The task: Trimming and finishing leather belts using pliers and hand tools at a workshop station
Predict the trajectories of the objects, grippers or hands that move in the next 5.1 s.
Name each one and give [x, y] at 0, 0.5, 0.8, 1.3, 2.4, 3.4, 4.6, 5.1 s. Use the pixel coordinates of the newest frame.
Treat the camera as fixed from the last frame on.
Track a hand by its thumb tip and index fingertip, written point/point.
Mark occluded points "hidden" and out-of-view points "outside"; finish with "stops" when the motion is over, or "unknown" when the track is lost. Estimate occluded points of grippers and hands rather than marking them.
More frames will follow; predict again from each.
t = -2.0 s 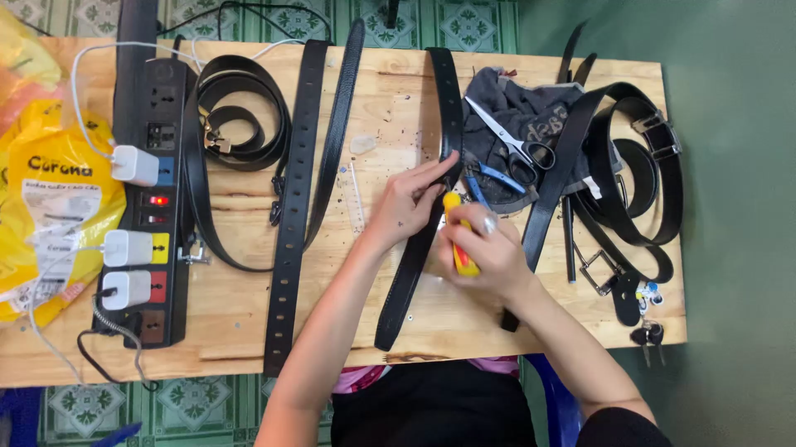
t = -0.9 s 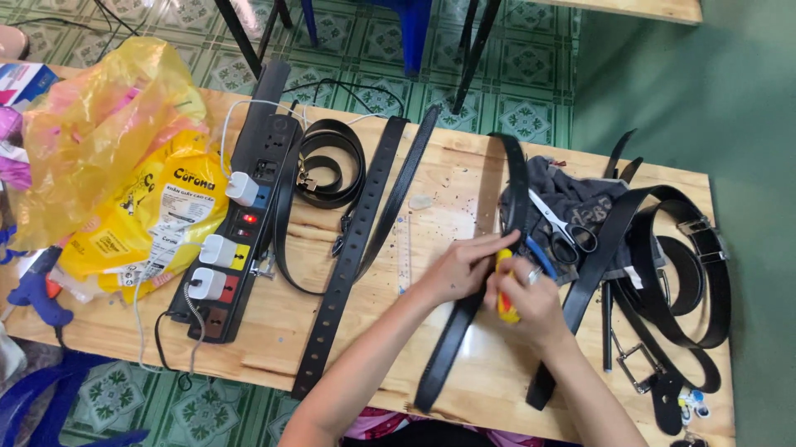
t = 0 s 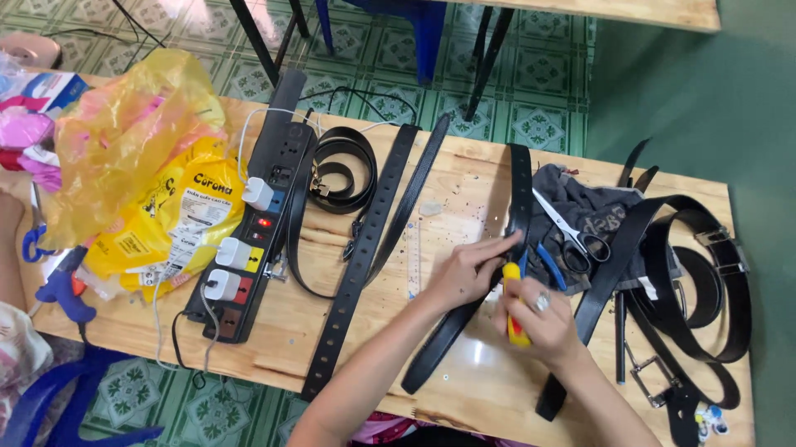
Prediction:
black leather belt strap: [500, 263] [503, 264] [504, 271] [507, 273] [481, 264] [481, 269] [475, 265] [477, 261]
yellow-handled screwdriver: [514, 292] [519, 305] [525, 283] [526, 290] [529, 266] [517, 268] stops
blue-handled pliers: [541, 261] [541, 261] [541, 261] [541, 261] [541, 261] [541, 261] [538, 262] [560, 254]
left hand: [502, 257]/[523, 234] [503, 256]/[525, 235] [502, 260]/[531, 246] [506, 263]/[530, 245] [502, 235]/[495, 237] [493, 237]/[494, 243] [481, 235]/[486, 244] [483, 229]/[492, 229]
right hand: [499, 298]/[505, 308] [497, 338]/[508, 347] [504, 299]/[517, 307] [508, 303]/[511, 307] [506, 292]/[513, 292] [489, 309]/[498, 303] [551, 268]/[550, 255] [574, 267]/[576, 245]

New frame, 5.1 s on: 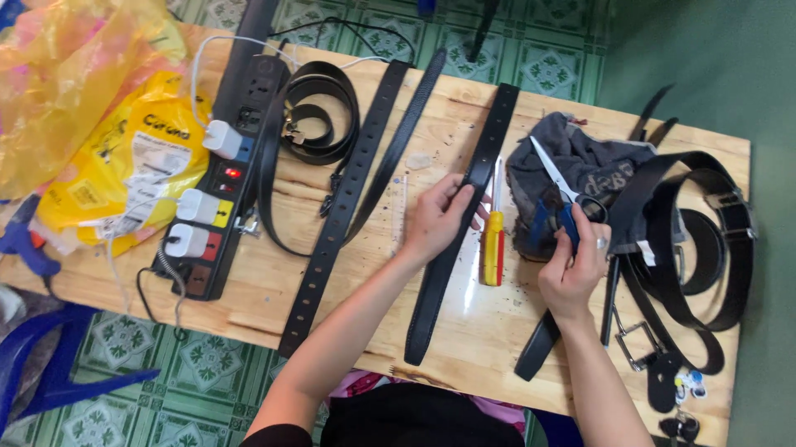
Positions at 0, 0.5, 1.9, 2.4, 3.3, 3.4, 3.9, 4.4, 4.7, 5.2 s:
black leather belt strap: [463, 221] [468, 215] [466, 211] [469, 216] [491, 219] [492, 220] [493, 221] [490, 224] [486, 218] [459, 222]
blue-handled pliers: [553, 217] [532, 226] [518, 238] [536, 237] [535, 249] [532, 248] [535, 250] [515, 254] [513, 261] [521, 247]
left hand: [471, 186]/[481, 187] [475, 180]/[489, 188] [503, 217]/[481, 191] [487, 190]/[492, 191] [489, 208]/[498, 219] [490, 209]/[499, 219] [493, 214]/[498, 227] [485, 210]/[494, 219] [490, 212]/[496, 214] [477, 194]/[476, 212]
right hand: [568, 231]/[572, 207] [547, 241]/[541, 210] [534, 247]/[501, 230] [552, 244]/[517, 224] [533, 253]/[496, 230] [532, 253]/[494, 230] [531, 250]/[495, 233] [529, 251]/[495, 237] [533, 257]/[499, 245] [538, 246]/[507, 222]

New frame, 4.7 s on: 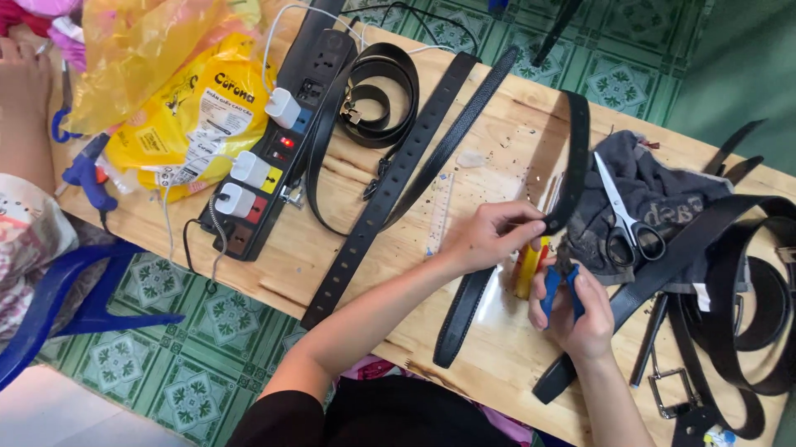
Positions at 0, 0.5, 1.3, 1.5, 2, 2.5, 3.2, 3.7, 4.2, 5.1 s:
black leather belt strap: [537, 230] [508, 229] [527, 228] [530, 233] [534, 235] [536, 233] [539, 238] [539, 237] [535, 238] [514, 239]
blue-handled pliers: [563, 279] [569, 266] [559, 271] [551, 274] stops
left hand: [543, 225]/[549, 228] [533, 204]/[529, 223] [539, 224]/[534, 236] [531, 221]/[532, 238] [535, 230]/[535, 244] [532, 223]/[529, 241] [532, 228]/[533, 243] [535, 228]/[536, 243] [527, 228]/[532, 242] [556, 251]/[540, 228]
right hand: [580, 279]/[545, 260] [589, 269]/[558, 238] [582, 274]/[543, 247] [569, 273]/[532, 247] [568, 274]/[535, 252] stops

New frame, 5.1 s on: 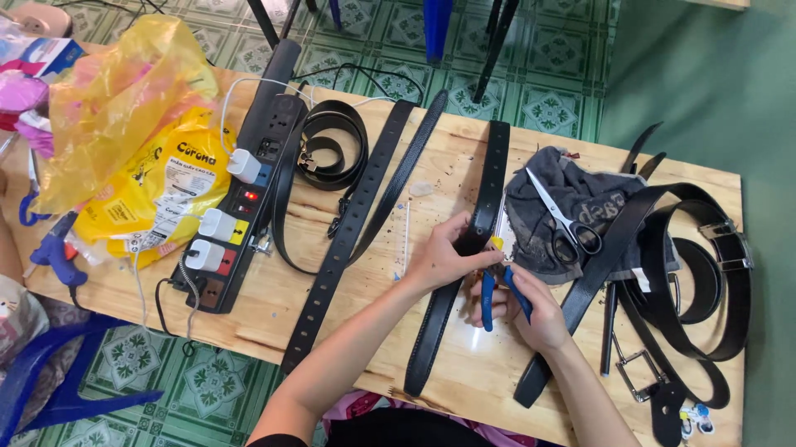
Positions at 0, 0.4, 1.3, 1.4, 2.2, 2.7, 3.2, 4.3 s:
blue-handled pliers: [501, 282] [502, 283] [523, 270] stops
left hand: [502, 255]/[486, 238] [497, 251]/[483, 235] [490, 251]/[477, 228] [493, 253]/[478, 230] [486, 243]/[480, 234] [487, 250]/[481, 237] [484, 230]/[484, 241] [481, 227]/[482, 241]
right hand: [516, 278]/[484, 265] [519, 277]/[484, 266] [541, 269]/[510, 249] stops

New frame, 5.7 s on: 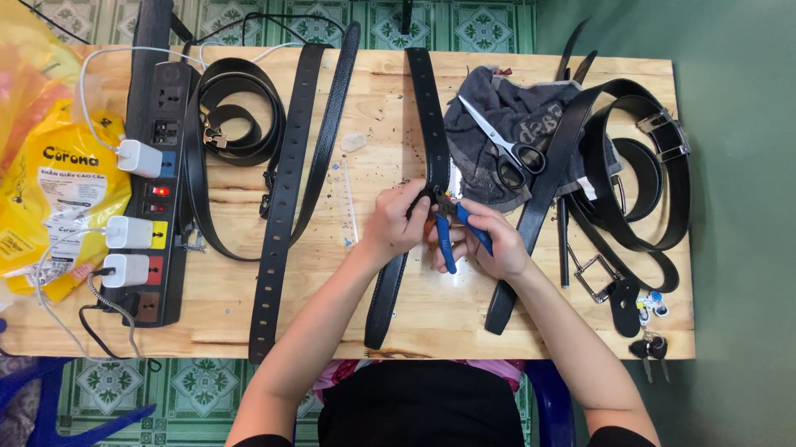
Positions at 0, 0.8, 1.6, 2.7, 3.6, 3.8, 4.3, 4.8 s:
black leather belt strap: [425, 199] [418, 198] [390, 208] [395, 202] [392, 204] [392, 200] [398, 190] [387, 197]
blue-handled pliers: [454, 222] [462, 225] [462, 212] [463, 209] [463, 211] [462, 210] [462, 213] [475, 197]
left hand: [424, 196]/[434, 195] [424, 190]/[434, 198] [401, 171]/[407, 204] [412, 170]/[411, 199] [408, 171]/[409, 198] [405, 171]/[406, 196] [408, 176]/[408, 184] [398, 180]/[394, 201]
right hand: [470, 222]/[435, 208] [475, 224]/[440, 214] [476, 213]/[444, 197] [477, 208]/[443, 193] [477, 209]/[444, 194] [477, 209]/[443, 194] [477, 208]/[447, 205] [486, 187]/[457, 192]

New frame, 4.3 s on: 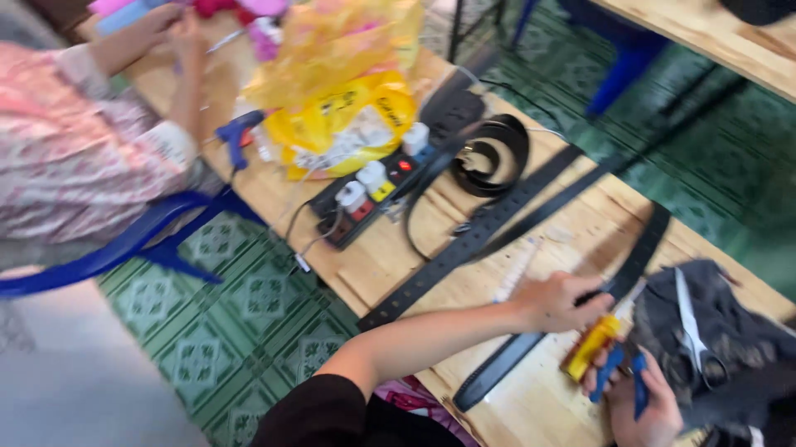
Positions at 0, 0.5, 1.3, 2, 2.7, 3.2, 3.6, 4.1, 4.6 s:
black leather belt strap: [585, 302] [581, 302] [573, 305] [574, 311] [590, 309] [604, 311] [612, 314] [607, 314] [613, 314]
blue-handled pliers: [624, 364] [629, 357] [627, 359] [627, 360] [645, 358] [632, 354] stops
left hand: [606, 300]/[595, 303] [607, 299]/[582, 309] [606, 298]/[591, 307] [612, 301]/[595, 313] [598, 295]/[599, 317] [606, 301]/[620, 297] [613, 308]/[624, 306] [611, 307]/[616, 302] [621, 308]/[624, 306]
right hand: [644, 372]/[613, 345] [649, 358]/[613, 339] [645, 368]/[613, 344] [648, 367]/[614, 337] [662, 376]/[643, 331] [655, 373]/[623, 333] [652, 368]/[619, 331] [649, 368]/[617, 332] [650, 367]/[615, 337]

